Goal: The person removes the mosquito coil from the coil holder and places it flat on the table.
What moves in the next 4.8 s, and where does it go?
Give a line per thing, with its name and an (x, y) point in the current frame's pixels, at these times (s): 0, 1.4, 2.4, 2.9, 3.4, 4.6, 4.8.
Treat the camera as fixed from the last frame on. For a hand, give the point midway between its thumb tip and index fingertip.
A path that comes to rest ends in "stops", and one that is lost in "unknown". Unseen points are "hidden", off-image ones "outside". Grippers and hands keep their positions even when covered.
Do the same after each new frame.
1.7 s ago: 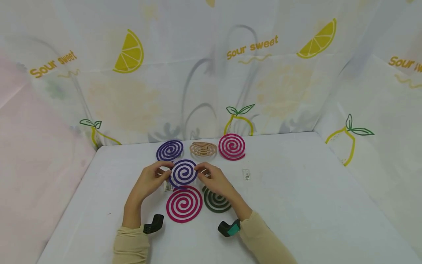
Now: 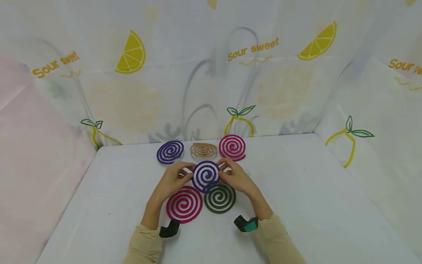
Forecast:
purple spiral mosquito coil: (206, 176) (215, 177) (224, 179) (229, 181) (234, 183) (242, 188) (243, 189)
left hand: (191, 172) (200, 173) (209, 177) (214, 180) (219, 183) (227, 189) (228, 190)
right hand: (214, 170) (222, 170) (230, 172) (235, 173) (239, 174) (246, 179) (248, 179)

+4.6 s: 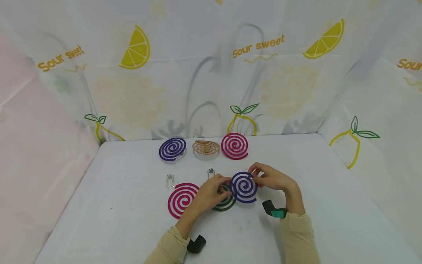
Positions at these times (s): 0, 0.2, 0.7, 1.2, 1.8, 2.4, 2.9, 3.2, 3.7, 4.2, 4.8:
purple spiral mosquito coil: (244, 187) (245, 187) (248, 190) (249, 192) stops
left hand: (228, 187) (230, 188) (233, 190) (234, 192) (235, 193) (237, 193) (237, 193) (236, 192) (229, 172) (218, 155) (218, 147)
right hand: (248, 177) (250, 178) (252, 180) (252, 183) (253, 182) (256, 182) (255, 183) (256, 182) (255, 166) (253, 155) (247, 148)

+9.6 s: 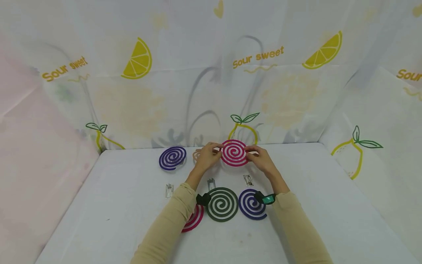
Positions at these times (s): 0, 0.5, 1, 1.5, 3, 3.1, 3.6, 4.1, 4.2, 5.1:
pink spiral mosquito coil: (234, 153) (233, 155) (232, 158) (232, 164) (242, 169) (243, 170) (245, 171) (248, 173) (249, 173) (256, 176)
left hand: (219, 150) (217, 152) (216, 156) (215, 161) (223, 165) (223, 166) (226, 167) (230, 169) (230, 169) (237, 172)
right hand: (242, 152) (242, 152) (242, 155) (242, 161) (252, 162) (253, 162) (255, 164) (258, 164) (259, 165) (265, 167)

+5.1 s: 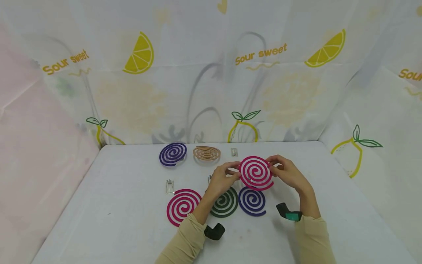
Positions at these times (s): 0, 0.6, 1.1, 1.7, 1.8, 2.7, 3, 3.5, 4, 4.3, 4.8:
pink spiral mosquito coil: (256, 173) (260, 175) (266, 177) (270, 179) (271, 179) (275, 183) (277, 184) (278, 186) (279, 188) stops
left hand: (238, 169) (242, 172) (247, 175) (251, 177) (252, 177) (256, 182) (254, 183) (255, 184) (258, 187) stops
right hand: (265, 165) (268, 167) (273, 168) (277, 170) (278, 170) (283, 173) (283, 174) (284, 175) (285, 177) stops

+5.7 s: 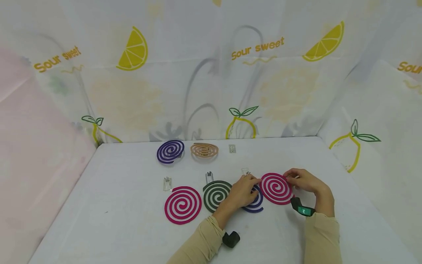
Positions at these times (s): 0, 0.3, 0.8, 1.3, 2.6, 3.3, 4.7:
left hand: (257, 186) (257, 186) (258, 185) (255, 179) (221, 155) (202, 151) (189, 151)
right hand: (282, 180) (282, 179) (281, 173) (277, 169) (263, 163) (250, 165) (233, 161)

